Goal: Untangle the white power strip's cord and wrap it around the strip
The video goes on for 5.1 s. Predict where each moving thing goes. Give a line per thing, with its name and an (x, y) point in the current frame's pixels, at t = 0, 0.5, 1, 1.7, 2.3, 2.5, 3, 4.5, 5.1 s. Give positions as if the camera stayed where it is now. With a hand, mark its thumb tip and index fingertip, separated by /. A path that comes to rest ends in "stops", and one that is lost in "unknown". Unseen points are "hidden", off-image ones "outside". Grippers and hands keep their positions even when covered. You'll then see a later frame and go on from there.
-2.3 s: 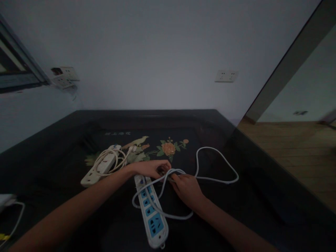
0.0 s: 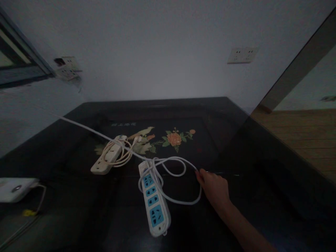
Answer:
right hand: (198, 174)/(202, 179) (198, 174)/(203, 181) (160, 161)/(156, 156) (180, 148)/(172, 142) (188, 164)/(182, 149) (192, 160)/(185, 152) (199, 158)/(189, 153) (194, 166)/(191, 168) (200, 163)/(200, 161)

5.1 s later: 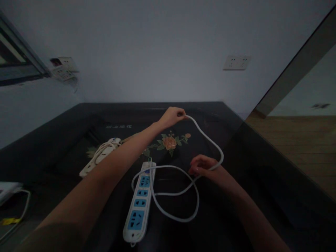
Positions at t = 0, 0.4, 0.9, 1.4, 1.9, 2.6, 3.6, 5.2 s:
white power strip with blue sockets and its cord: (140, 200) (140, 199) (140, 200) (144, 198) (141, 199) (140, 201) (154, 201) (202, 156)
left hand: (186, 117)/(184, 118) (187, 139)/(190, 138) (144, 149)/(148, 149) (136, 166)/(140, 162) (143, 181)/(143, 164) (145, 184)/(146, 178) (153, 186)/(155, 173) unknown
right hand: (191, 169)/(192, 167) (217, 179)/(221, 186) (184, 146)/(185, 149) (142, 138)/(138, 133) (158, 136)/(160, 133) (174, 187)/(173, 187) (169, 182)/(157, 180) (199, 153)/(197, 149)

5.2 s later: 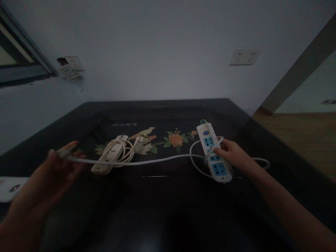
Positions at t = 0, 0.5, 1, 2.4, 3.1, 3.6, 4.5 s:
white power strip with blue sockets and its cord: (214, 151) (219, 150) (210, 158) (223, 156) (229, 152) (222, 157) (190, 164)
right hand: (210, 148)/(208, 144) (216, 146)/(214, 144) (209, 152)/(205, 149) (221, 150)/(216, 146) (226, 147)/(223, 144) (220, 151)/(215, 146) (195, 173)/(198, 150)

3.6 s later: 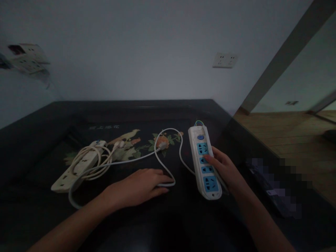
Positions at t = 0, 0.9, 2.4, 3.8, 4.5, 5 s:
white power strip with blue sockets and its cord: (204, 162) (171, 172) (156, 169) (174, 189) (166, 165) (159, 165)
left hand: (168, 190)/(177, 183) (173, 163)/(177, 156) (164, 158)/(161, 147) (156, 202)/(164, 189) (157, 172)/(162, 169) (147, 174)/(152, 168)
right hand: (202, 155)/(199, 149) (176, 182)/(181, 155) (176, 187)/(180, 198) (190, 184)/(182, 175) (197, 143)/(196, 139) (199, 139)/(202, 141)

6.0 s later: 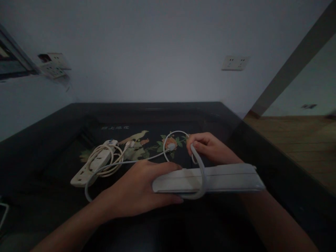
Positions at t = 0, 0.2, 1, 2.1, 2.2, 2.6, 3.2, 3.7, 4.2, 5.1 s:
white power strip with blue sockets and its cord: (202, 181) (193, 158) (175, 155) (184, 158) (184, 160) (197, 177) (181, 172) (177, 165) (181, 170) (180, 149)
left hand: (181, 201)/(183, 177) (176, 181)/(177, 159) (168, 150)/(175, 159) (174, 171)/(177, 164) (174, 172)/(176, 164) (182, 196)/(181, 179) (184, 188)/(187, 163) (181, 175)/(182, 159) (184, 179)/(184, 167) (174, 169)/(172, 151)
right hand: (189, 143)/(191, 153) (187, 142)/(183, 147) (246, 128)/(242, 129) (226, 123)/(227, 122) (226, 125)/(229, 124) (228, 137)/(223, 138) (219, 124)/(219, 125) (219, 125)/(220, 125) (219, 127)/(221, 127) (187, 144)/(198, 152)

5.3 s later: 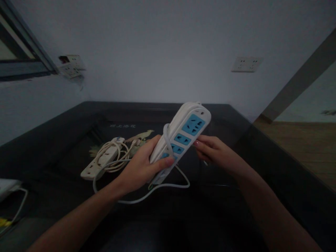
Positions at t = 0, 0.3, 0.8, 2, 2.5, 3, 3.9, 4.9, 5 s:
white power strip with blue sockets and its cord: (177, 145) (168, 142) (145, 121) (183, 165) (172, 155) (193, 197) (189, 159) (155, 132) (155, 133)
left hand: (176, 158)/(173, 148) (165, 150)/(170, 145) (147, 124)/(149, 125) (177, 178)/(174, 168) (175, 159)/(174, 154) (186, 209)/(185, 194) (185, 188)/(187, 162) (159, 134)/(157, 134) (159, 135)/(158, 134)
right hand: (189, 143)/(197, 155) (190, 145)/(186, 155) (211, 146)/(206, 148) (217, 226)/(209, 227) unknown

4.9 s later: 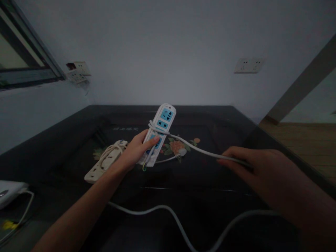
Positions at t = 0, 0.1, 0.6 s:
white power strip with blue sockets and its cord: (159, 135) (158, 135) (184, 164)
left hand: (162, 137)/(160, 136) (162, 137)/(161, 137) (181, 178)/(178, 170)
right hand: (220, 158)/(223, 165) (216, 161)/(217, 170) (200, 192)/(200, 192)

